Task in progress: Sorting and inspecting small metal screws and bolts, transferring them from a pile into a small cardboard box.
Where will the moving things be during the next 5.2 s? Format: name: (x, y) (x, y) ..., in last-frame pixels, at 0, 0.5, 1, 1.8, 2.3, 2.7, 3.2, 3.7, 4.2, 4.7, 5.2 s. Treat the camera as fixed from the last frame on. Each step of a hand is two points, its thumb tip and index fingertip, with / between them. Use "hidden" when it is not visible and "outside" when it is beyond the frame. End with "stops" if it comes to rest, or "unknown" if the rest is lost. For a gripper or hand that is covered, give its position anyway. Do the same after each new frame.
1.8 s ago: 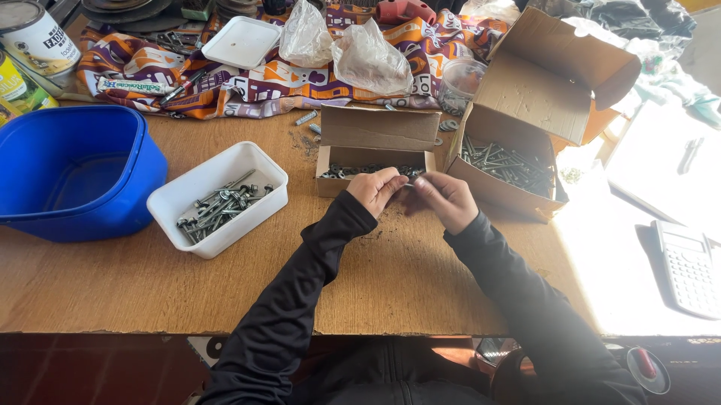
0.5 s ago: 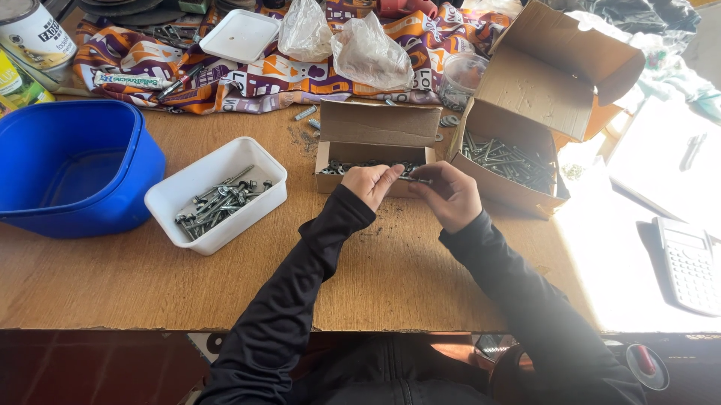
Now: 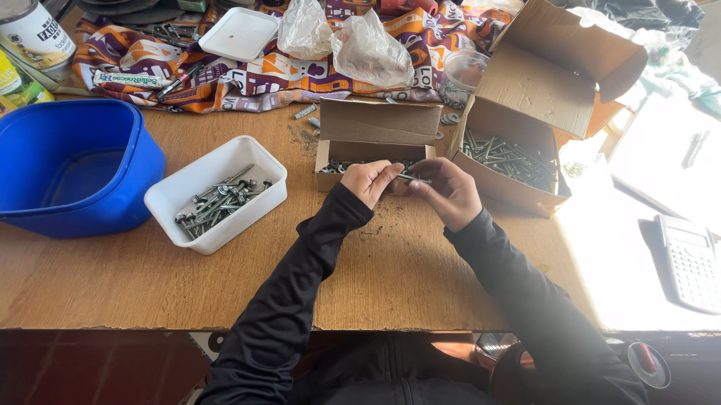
long metal screw with washer: (410, 178) (405, 177) (411, 179) (405, 172) (407, 173) (406, 172) (401, 172) (399, 170) (359, 154) (240, 176) hidden
left hand: (399, 163)/(391, 189) (395, 162)/(385, 189) (399, 161)/(382, 196) (393, 157)/(387, 185) (393, 156)/(380, 194) (392, 155)/(378, 190) (388, 153)/(376, 189) (387, 150)/(371, 191) (337, 152)/(344, 181) (225, 178)/(218, 200) (246, 183)/(236, 170)
right hand: (408, 185)/(412, 168) (408, 183)/(408, 176) (410, 185)/(416, 168) (411, 182)/(411, 172) (411, 183)/(422, 163) (414, 180)/(419, 170) (414, 180)/(418, 169) (408, 177)/(420, 168) (413, 179)/(436, 153) (421, 176)/(436, 155) (444, 162)/(454, 146)

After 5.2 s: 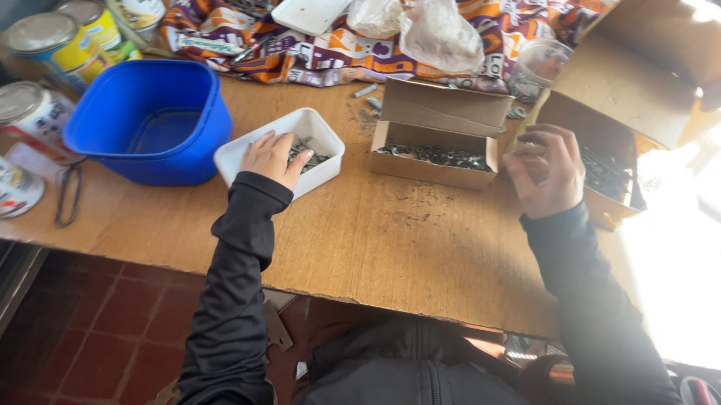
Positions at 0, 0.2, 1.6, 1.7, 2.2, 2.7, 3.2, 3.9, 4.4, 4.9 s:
long metal screw: hidden hidden (588, 112) (571, 127) (468, 160) (471, 160) (474, 159) (471, 157) stops
small metal washer: hidden hidden (435, 126) (441, 128) (456, 152) (460, 152) (461, 155) (455, 155) stops
left hand: (307, 151)/(298, 138) (400, 150)/(394, 140) (441, 132)/(444, 117) (445, 133)/(447, 119) (460, 146)/(454, 139) (464, 148)/(458, 141) (460, 148)/(457, 146) (455, 162)/(457, 146) stops
right hand: (510, 154)/(525, 137) (572, 144)/(567, 130) (579, 107)/(596, 101) (569, 113)/(578, 100) (466, 166)/(466, 156) (470, 164)/(470, 155) (476, 159)/(475, 152) (491, 153)/(471, 157) (496, 151)/(486, 156) (492, 152)/(483, 168)

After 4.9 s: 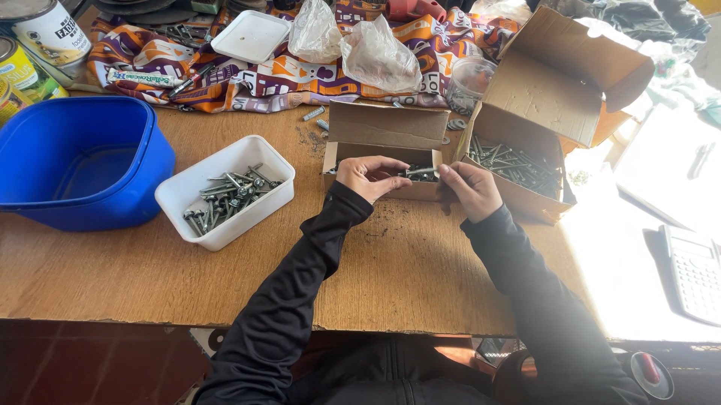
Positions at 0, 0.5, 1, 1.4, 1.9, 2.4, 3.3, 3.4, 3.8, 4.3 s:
right hand: (441, 168)/(435, 184) (433, 176)/(438, 165) (438, 168)/(433, 171) (441, 167)/(435, 185) (444, 166)/(434, 189) (425, 179)/(424, 175) (433, 176)/(428, 181) (438, 173)/(428, 188) (436, 171)/(427, 184) (428, 181)/(429, 174)

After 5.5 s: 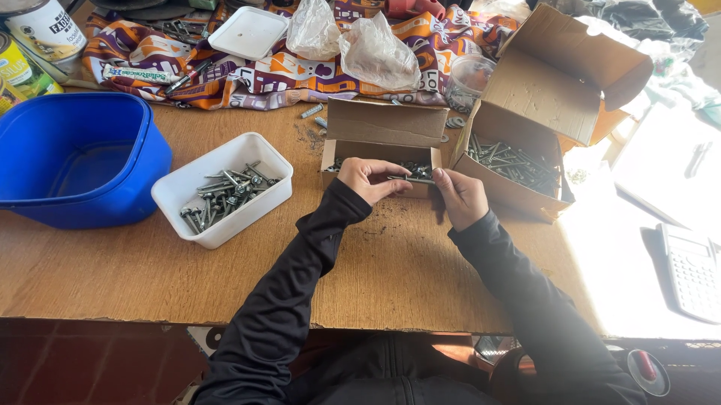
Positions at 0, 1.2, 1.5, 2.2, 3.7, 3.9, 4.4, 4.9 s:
right hand: (439, 168)/(426, 189) (430, 178)/(427, 178) (425, 182)/(424, 185) (430, 177)/(422, 199) (429, 178)/(418, 200) (430, 177)/(423, 191) (423, 184)/(420, 180) (434, 175)/(423, 190)

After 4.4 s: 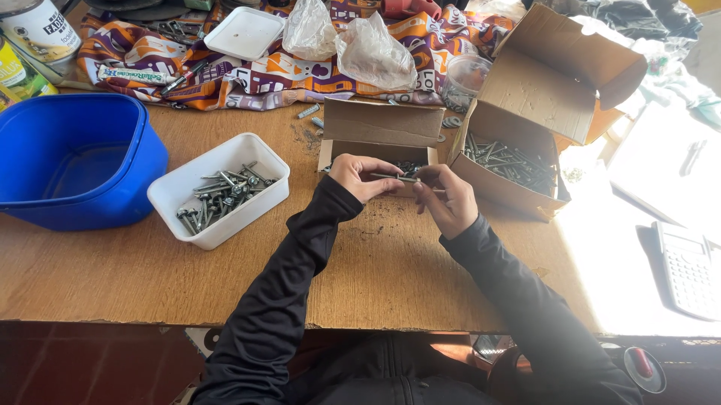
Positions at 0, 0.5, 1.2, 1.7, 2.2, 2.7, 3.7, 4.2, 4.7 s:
long metal screw: (398, 178) (403, 180) (397, 181) (395, 180) (401, 185) (410, 184) (414, 182) (413, 179) (417, 188)
small metal washer: (399, 178) (402, 180) (404, 182) (403, 180) (409, 186) (417, 185) (418, 182) (419, 179) (431, 190)
left hand: (404, 185)/(400, 170) (406, 186)/(403, 171) (406, 185)/(405, 170) (409, 186)/(406, 170) (415, 195)/(412, 178) (416, 189)/(417, 179) (409, 186)/(402, 188) (407, 179)/(394, 187) (407, 177)/(390, 188)
right hand: (417, 183)/(415, 179) (428, 174)/(418, 189) (420, 184)/(416, 184) (426, 179)/(417, 186) (430, 175)/(418, 196) (436, 166)/(425, 200) (422, 173)/(416, 195) (419, 177)/(411, 196) (407, 195)/(414, 184)

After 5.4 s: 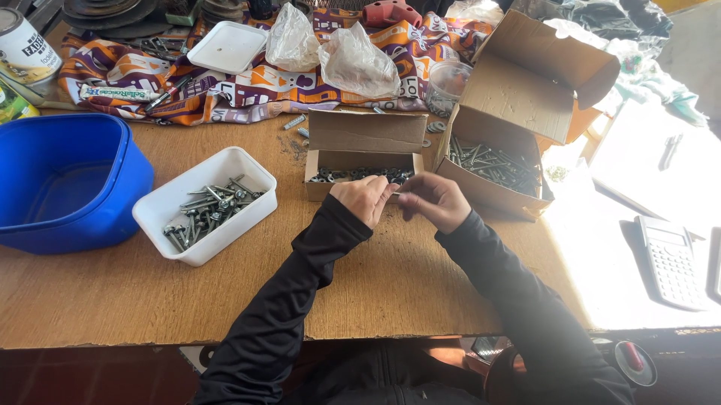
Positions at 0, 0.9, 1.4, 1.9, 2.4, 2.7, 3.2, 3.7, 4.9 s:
long metal screw: (397, 195) (402, 197) (404, 194) (401, 194) (402, 194) (405, 195) (405, 192) (402, 194) (355, 161)
small metal washer: hidden hidden (414, 194) (411, 197) (413, 195) (414, 194) (416, 191) (413, 195) (367, 159)
left hand: (394, 186)/(379, 196) (397, 189)/(382, 199) (393, 187)/(382, 196) (394, 187)/(381, 197) (397, 188)/(383, 198) (397, 187)/(383, 198) (394, 185)/(379, 195) (395, 187)/(381, 197) (339, 163)/(334, 172)
right hand: (399, 197)/(399, 193) (408, 186)/(398, 205) (399, 201)/(402, 189) (403, 197)/(398, 194) (411, 185)/(401, 199) (414, 183)/(402, 200) (405, 197)/(406, 186) (407, 194)/(406, 187) (434, 174)/(443, 159)

